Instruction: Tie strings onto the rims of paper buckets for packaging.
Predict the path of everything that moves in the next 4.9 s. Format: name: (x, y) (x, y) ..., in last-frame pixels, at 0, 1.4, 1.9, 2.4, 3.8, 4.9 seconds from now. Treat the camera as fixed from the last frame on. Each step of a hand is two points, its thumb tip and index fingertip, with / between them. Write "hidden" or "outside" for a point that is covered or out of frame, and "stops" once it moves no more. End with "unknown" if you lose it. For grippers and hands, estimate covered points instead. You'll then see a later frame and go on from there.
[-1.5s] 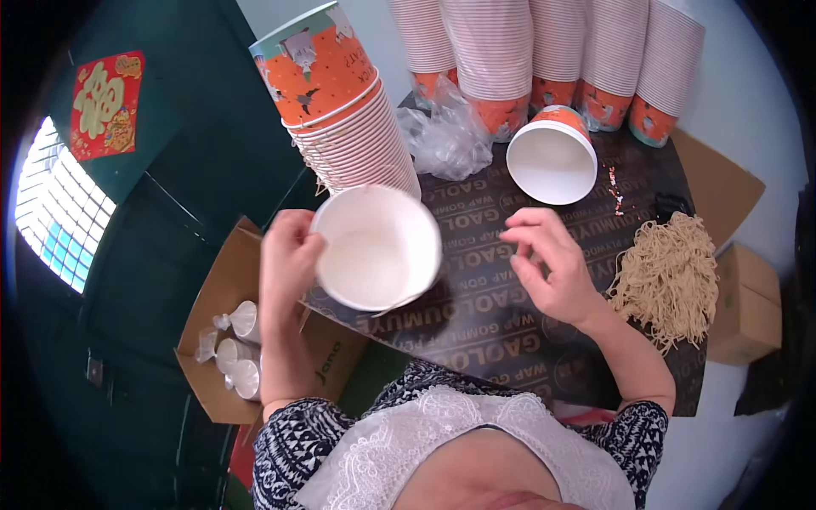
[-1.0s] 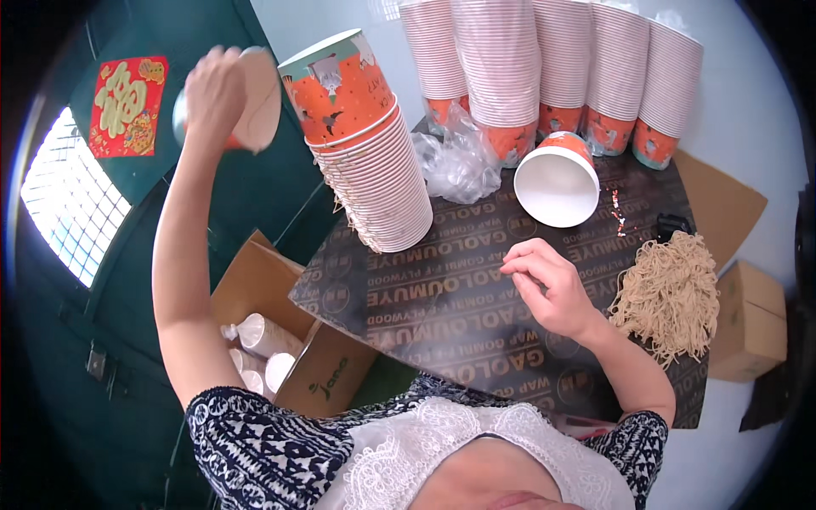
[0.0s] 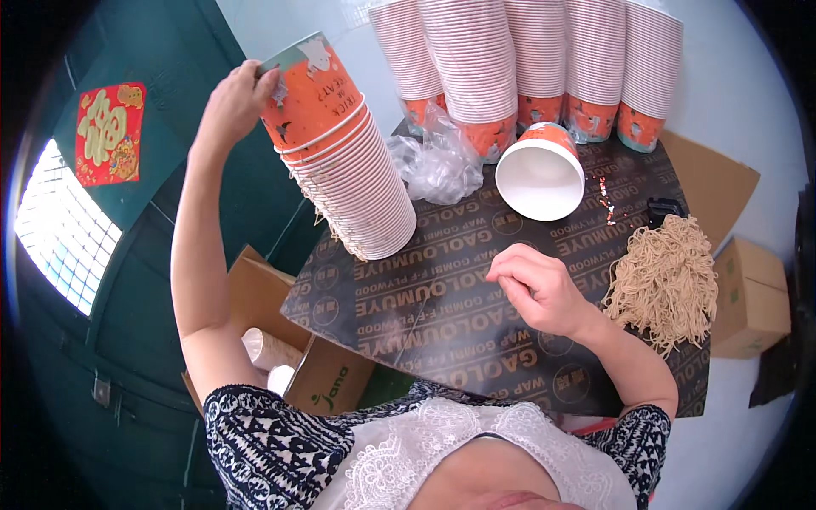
orange Halloween paper bucket: (539, 182) (539, 182) (539, 182) (539, 182) (542, 182) (504, 203)
left hand: (275, 70)/(261, 73) (565, 329)/(558, 318) (572, 325)/(563, 314) (569, 322)/(561, 311) (507, 158)/(506, 155) (463, 179)/(477, 162)
right hand: (505, 281)/(498, 278) (471, 326)/(452, 309) (470, 325)/(452, 311) (447, 326)/(434, 307) (578, 186)/(581, 181) (596, 224)/(597, 225)

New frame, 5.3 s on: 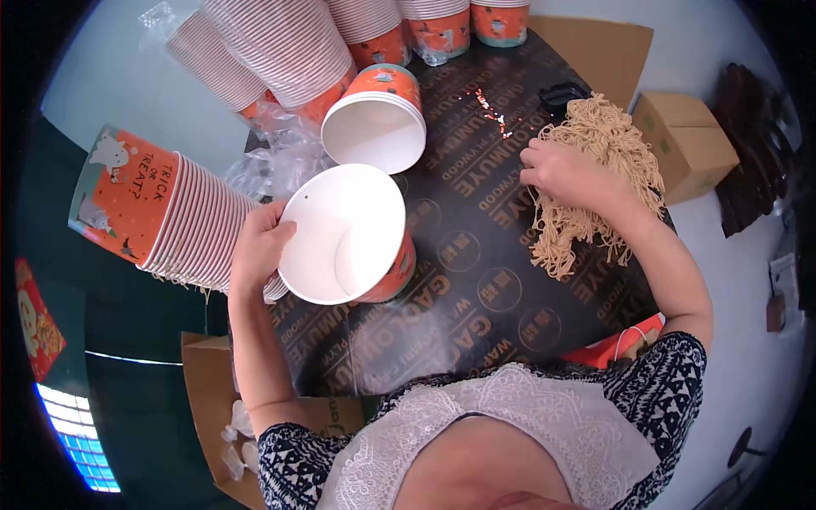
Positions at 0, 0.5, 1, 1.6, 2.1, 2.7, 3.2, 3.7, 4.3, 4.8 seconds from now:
orange Halloween paper bucket: (351, 237) (348, 242) (334, 234) (380, 250) (357, 234) (343, 246) (337, 248) (336, 245) (373, 266) (362, 256)
short stack of orange paper buckets: (381, 89) (381, 89) (381, 89) (381, 89) (381, 89) (381, 89) (381, 89) (381, 89) (426, 71) (403, 78)
piece of tan twine: hidden (496, 199) (488, 263) (403, 224) (399, 227) (392, 244) (384, 258) (502, 226) (504, 257) (506, 243)
left hand: (292, 226)/(306, 213) (281, 219)/(282, 214) (352, 283)/(350, 273) (366, 258)/(375, 241) (372, 262)/(381, 253) (384, 259)/(389, 260) (384, 272)/(389, 272) (362, 267)/(364, 270) (516, 88)/(496, 95) (495, 57)/(481, 73)
right hand: (541, 186)/(537, 184) (499, 197)/(504, 195) (432, 370)/(428, 367) (414, 222)/(392, 183) (408, 233)/(398, 213) (399, 255)/(391, 237) (392, 272)/(387, 253) (402, 269)/(390, 247) (432, 334)/(387, 316) (421, 307)/(383, 290)

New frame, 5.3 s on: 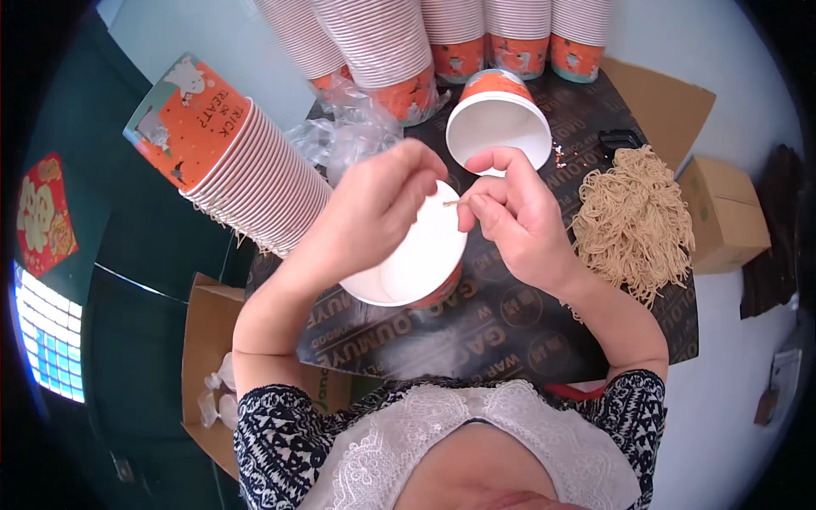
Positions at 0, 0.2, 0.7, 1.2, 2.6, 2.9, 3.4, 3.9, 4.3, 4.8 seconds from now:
orange Halloween paper bucket: (411, 251) (411, 251) (411, 251) (397, 240) (392, 234) (368, 234) (370, 236) (378, 238) (391, 236) (391, 236)
piece of tan twine: (456, 203) (460, 207) (448, 228) (452, 231) (449, 242) (440, 241) (441, 234) (452, 236) (464, 246) (469, 243)
left hand: (428, 176)/(437, 177) (447, 211)/(443, 204) (440, 226)/(430, 247) (393, 304)/(386, 279) (417, 263)/(409, 255) (417, 254)/(424, 235) (426, 241)/(426, 241) (435, 240)/(429, 252) (449, 243)/(448, 248) (465, 258)/(466, 255)
right hand: (475, 199)/(471, 171) (473, 204)/(467, 176) (456, 230)/(460, 229) (460, 234)/(465, 236) (450, 245)/(457, 246) (447, 248)/(450, 245) (450, 236)/(454, 234) (463, 236)/(468, 238) (467, 229)/(463, 231) (475, 234)/(456, 233)

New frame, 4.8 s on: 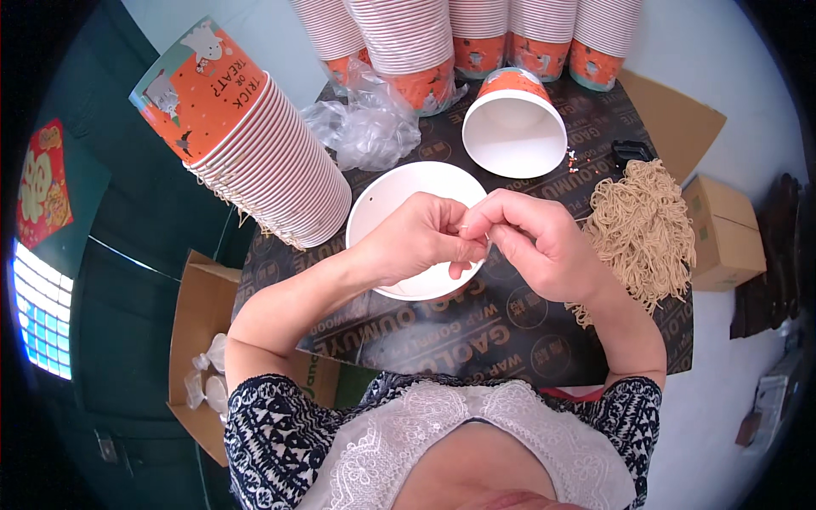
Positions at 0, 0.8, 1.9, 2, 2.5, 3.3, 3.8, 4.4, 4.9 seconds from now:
piece of tan twine: (486, 240) (472, 237) (462, 218) (462, 219) (468, 226) stops
left hand: (479, 254)/(481, 251) (468, 247)/(463, 243) (462, 255)/(463, 239) (462, 255)/(462, 239) (464, 247)/(460, 233) (463, 248)/(456, 237) (462, 250)/(454, 240) (465, 235)/(458, 239) (462, 239)/(454, 243)
right hand: (494, 231)/(476, 229) (487, 239)/(490, 234) (487, 236)/(481, 229) (487, 235)/(482, 229) (483, 230)/(481, 223) (478, 237)/(467, 234) (476, 242)/(467, 236) (491, 242)/(494, 237) (485, 244)/(482, 235)

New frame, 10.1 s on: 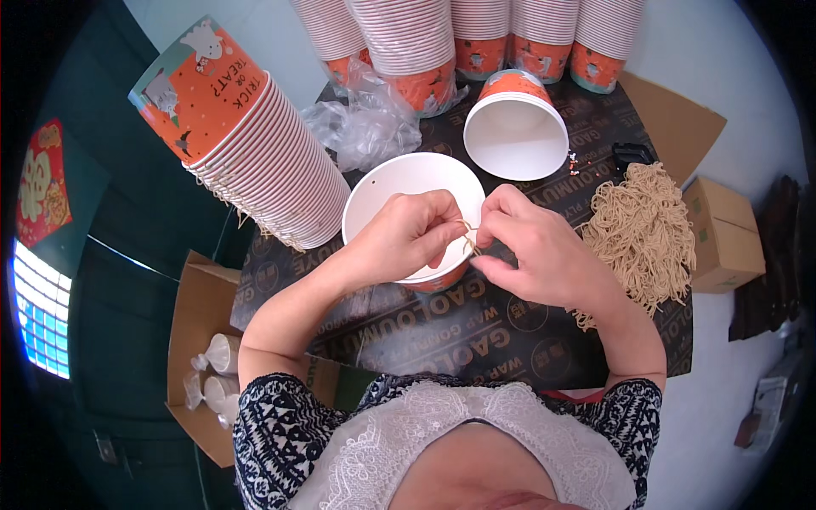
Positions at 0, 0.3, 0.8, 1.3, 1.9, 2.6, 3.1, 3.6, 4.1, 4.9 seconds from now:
piece of tan twine: (471, 236) (469, 234) (466, 228) (473, 226) (470, 213) (469, 228) (469, 228) (472, 233) (472, 247) (473, 236)
left hand: (462, 228)/(456, 236) (460, 228)/(454, 236) (449, 217)/(439, 227) (453, 216)/(446, 228) (429, 200)/(425, 211) (448, 213)/(444, 225) (449, 216)/(446, 225) (448, 223)/(444, 225) (457, 242)/(457, 236) (449, 234)/(445, 228)
right hand: (484, 256)/(493, 244) (482, 249)/(489, 238) (490, 256)/(484, 247) (507, 244)/(504, 239) (499, 237)/(497, 246) (481, 251)/(484, 253) (479, 251)/(481, 253) (488, 247)/(489, 244) (483, 260)/(485, 258) (488, 251)/(490, 247)

